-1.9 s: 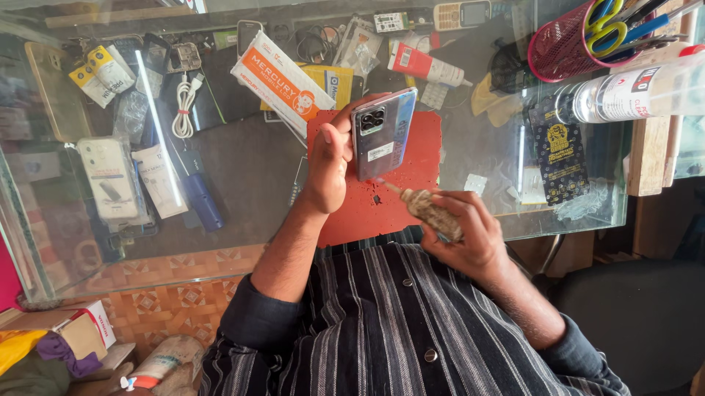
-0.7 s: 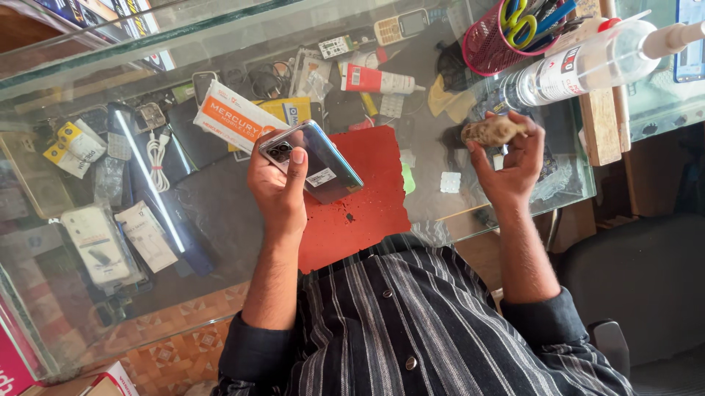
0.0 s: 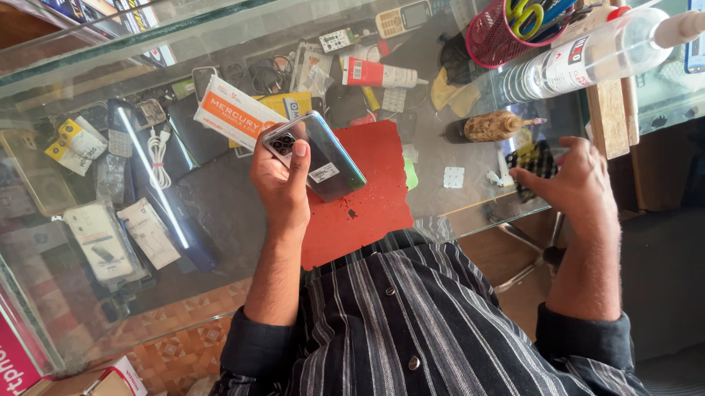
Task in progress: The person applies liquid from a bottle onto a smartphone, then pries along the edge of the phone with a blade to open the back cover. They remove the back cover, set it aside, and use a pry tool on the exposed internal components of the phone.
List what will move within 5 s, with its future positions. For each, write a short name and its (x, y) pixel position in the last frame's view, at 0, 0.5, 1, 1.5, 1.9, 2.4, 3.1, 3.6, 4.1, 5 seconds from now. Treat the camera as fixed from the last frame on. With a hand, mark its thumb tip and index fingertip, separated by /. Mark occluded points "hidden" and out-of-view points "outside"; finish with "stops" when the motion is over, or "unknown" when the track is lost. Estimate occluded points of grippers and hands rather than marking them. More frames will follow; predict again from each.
silver-blue smartphone: (315, 156) (283, 174) (293, 178) (294, 176) (296, 180) (287, 190) (269, 193) (268, 194) (275, 197) (289, 188)
black and yellow screen guard card: (533, 169) (588, 207) (400, 161) (419, 160) (403, 208) (370, 128) (359, 154) (354, 156) (347, 163) (357, 176)
left hand: (303, 144)/(293, 129) (293, 160)/(266, 145) (316, 184)/(291, 170) (315, 180)/(291, 168) (319, 186)/(294, 172) (261, 164)/(265, 158) (246, 172)/(243, 163) (247, 174)/(243, 165) (257, 171)/(255, 167) (269, 162)/(269, 161)
right hand: (510, 174)/(565, 135) (563, 225)/(572, 196) (365, 179)/(370, 160) (350, 170)/(351, 155) (343, 180)/(346, 173) (337, 190)/(343, 172) (318, 203)/(320, 192) (317, 203)/(319, 190) (317, 205)/(316, 195) (329, 205)/(329, 192)

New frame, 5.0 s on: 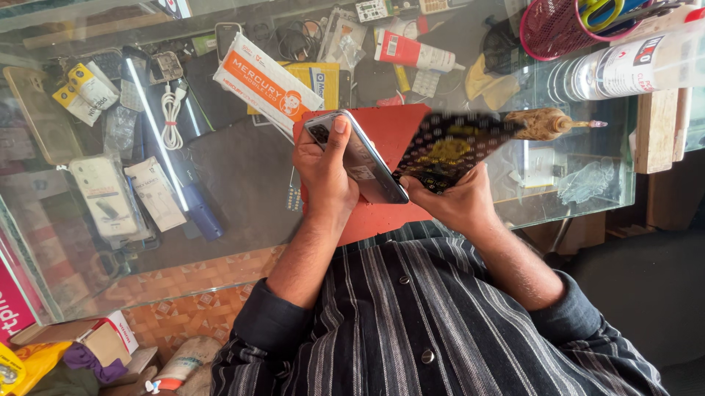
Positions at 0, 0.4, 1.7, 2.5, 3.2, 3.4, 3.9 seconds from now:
silver-blue smartphone: (358, 157) (359, 157) (341, 151) (344, 157) (341, 151) (340, 153) (342, 157)
black and yellow screen guard card: (454, 148) (459, 156) (454, 200) (458, 131) (460, 144) (458, 143) (446, 146)
left hand: (339, 123)/(336, 121) (328, 120)/(327, 116) (315, 120)/(299, 114) (321, 126)/(304, 117) (319, 121)/(304, 115) (320, 121)/(304, 115) (325, 126)/(311, 120)
right hand: (404, 183)/(408, 167) (416, 194)/(418, 185) (405, 184)/(411, 178) (406, 183)/(407, 177) (403, 182)/(404, 177) (401, 182)/(402, 177) (398, 191)/(401, 187)

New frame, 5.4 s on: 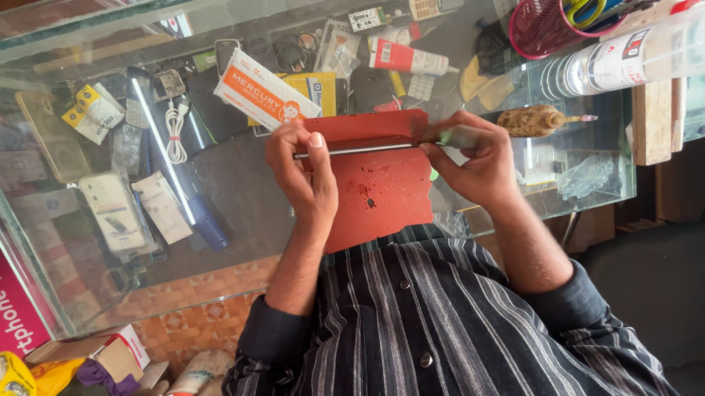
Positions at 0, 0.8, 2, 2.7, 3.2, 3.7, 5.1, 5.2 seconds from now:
silver-blue smartphone: (356, 147) (357, 147) (357, 147) (351, 149) (357, 146) (370, 135) (378, 138) (380, 139)
black and yellow screen guard card: (454, 136) (481, 112) (460, 161) (429, 182) (478, 173) (504, 88) (502, 101) (507, 99)
left hand: (318, 136)/(310, 139) (410, 160)/(400, 145) (399, 144)/(406, 139) (392, 148)/(397, 144) (398, 144)/(405, 136) (416, 137)/(417, 126) (415, 134)/(430, 117) (417, 134)/(430, 118)
right hand: (424, 151)/(424, 139) (427, 147)/(434, 127) (427, 160)/(424, 140) (423, 167)/(412, 145) (432, 165)/(425, 143) (452, 130)/(444, 119) (444, 141)/(448, 130) (445, 142)/(449, 134)

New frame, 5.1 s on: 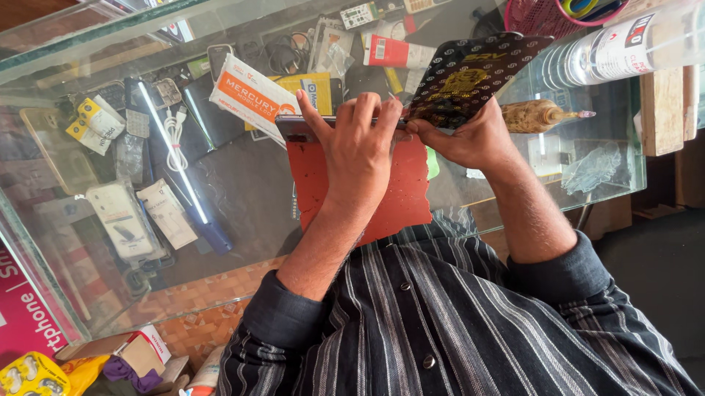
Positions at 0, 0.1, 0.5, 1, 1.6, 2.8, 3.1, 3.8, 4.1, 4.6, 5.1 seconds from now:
silver-blue smartphone: (342, 129) (343, 129) (350, 128) (353, 123) (357, 123) (359, 172) (343, 190) (309, 192) (311, 203) (297, 198) (310, 198)
black and yellow screen guard card: (468, 81) (472, 80) (488, 75) (502, 70) (470, 41) (315, 50) (293, 72) (223, 93) (266, 104) (224, 119) (279, 119)
long thin metal blade: hidden hidden hidden hidden hidden hidden hidden (458, 176) (434, 241) (392, 244) (407, 142)
left hand: (381, 122)/(392, 104) (383, 123)/(393, 104) (393, 122)/(401, 108) (398, 115)/(405, 105) (397, 124)/(409, 108) (383, 167)/(343, 159) (365, 186)/(324, 178) (279, 171)/(285, 197) (296, 185)/(304, 196) (283, 183)/(294, 204) (295, 184)/(298, 207)
right hand: (413, 128)/(415, 116) (413, 129)/(416, 120) (421, 130)/(427, 118) (425, 126)/(430, 119) (436, 106)/(439, 88) unknown

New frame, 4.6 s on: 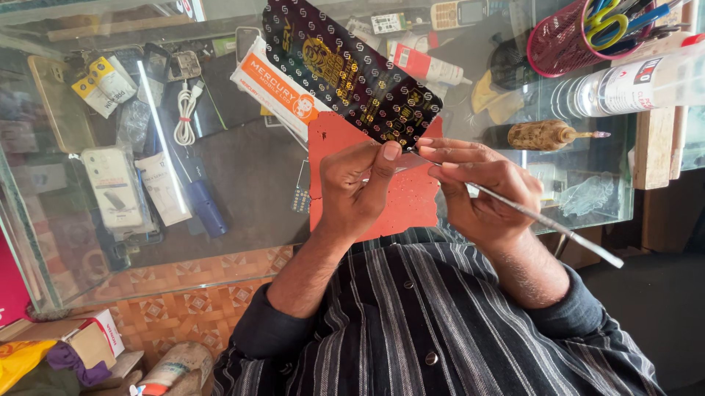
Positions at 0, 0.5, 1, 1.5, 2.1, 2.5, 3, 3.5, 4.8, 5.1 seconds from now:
silver-blue smartphone: (399, 163) (408, 166) (408, 156) (406, 151) (398, 155) (395, 159) (391, 159) (410, 149) (379, 155) (345, 163)
black and yellow screen guard card: (347, 75) (396, 84) (353, 74) (354, 52) (329, 62) (338, 71) (381, 55) (427, 113) (433, 59) (428, 68)
long thin metal blade: (518, 207) (526, 119) (511, 80) (524, 71) (527, 70) (527, 72) (521, 71) (530, 73) (513, 108) (454, 114)
left hand: (394, 145)/(389, 170) (401, 149)/(389, 175) (399, 144)/(400, 148) (381, 134)/(383, 139) (351, 132)/(350, 135) (344, 133)/(341, 141) (354, 146)/(354, 127) (398, 131)/(379, 118) (388, 108)/(376, 110) (377, 112)/(366, 110)
right hand: (432, 163)/(452, 166) (436, 154)/(447, 146) (440, 131)/(446, 122) (441, 123)/(451, 115) (440, 123)/(450, 112) (436, 125)/(446, 114) (432, 124)/(440, 113) (437, 117)/(447, 108) (440, 129)/(440, 123) (421, 177)/(451, 135)

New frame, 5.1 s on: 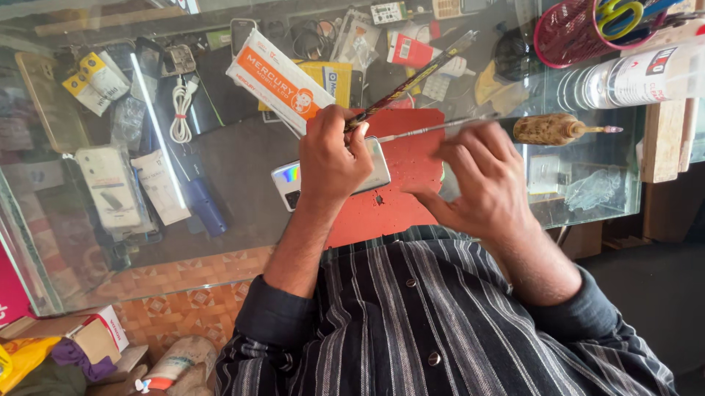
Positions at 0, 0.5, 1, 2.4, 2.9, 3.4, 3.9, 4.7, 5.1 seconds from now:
silver-blue smartphone: (333, 174) (338, 179) (338, 179) (339, 183) (370, 174) (394, 188) (408, 181) (397, 154) (398, 153)
black and yellow screen guard card: (413, 81) (418, 96) (425, 102) (411, 102) (319, 66) (361, 61) (445, 49) (498, 60) (487, 61)
long thin metal blade: (438, 126) (455, 148) (458, 149) (464, 182) hidden hidden hidden hidden hidden
left hand: (363, 123)/(353, 122) (371, 132)/(360, 130) (371, 133)/(362, 134) (369, 136)/(358, 136) (352, 128)/(332, 109) (387, 150)/(366, 129) (409, 176)/(352, 123) (432, 169)/(405, 143) (434, 167)/(405, 141)
right hand: (406, 190)/(434, 149) (385, 205)/(409, 149) (386, 200)/(405, 149) (387, 195)/(406, 193) (455, 145)/(448, 124) (449, 131)/(447, 100) (445, 118)/(453, 113) (473, 147)/(477, 118) (470, 151)/(474, 135)

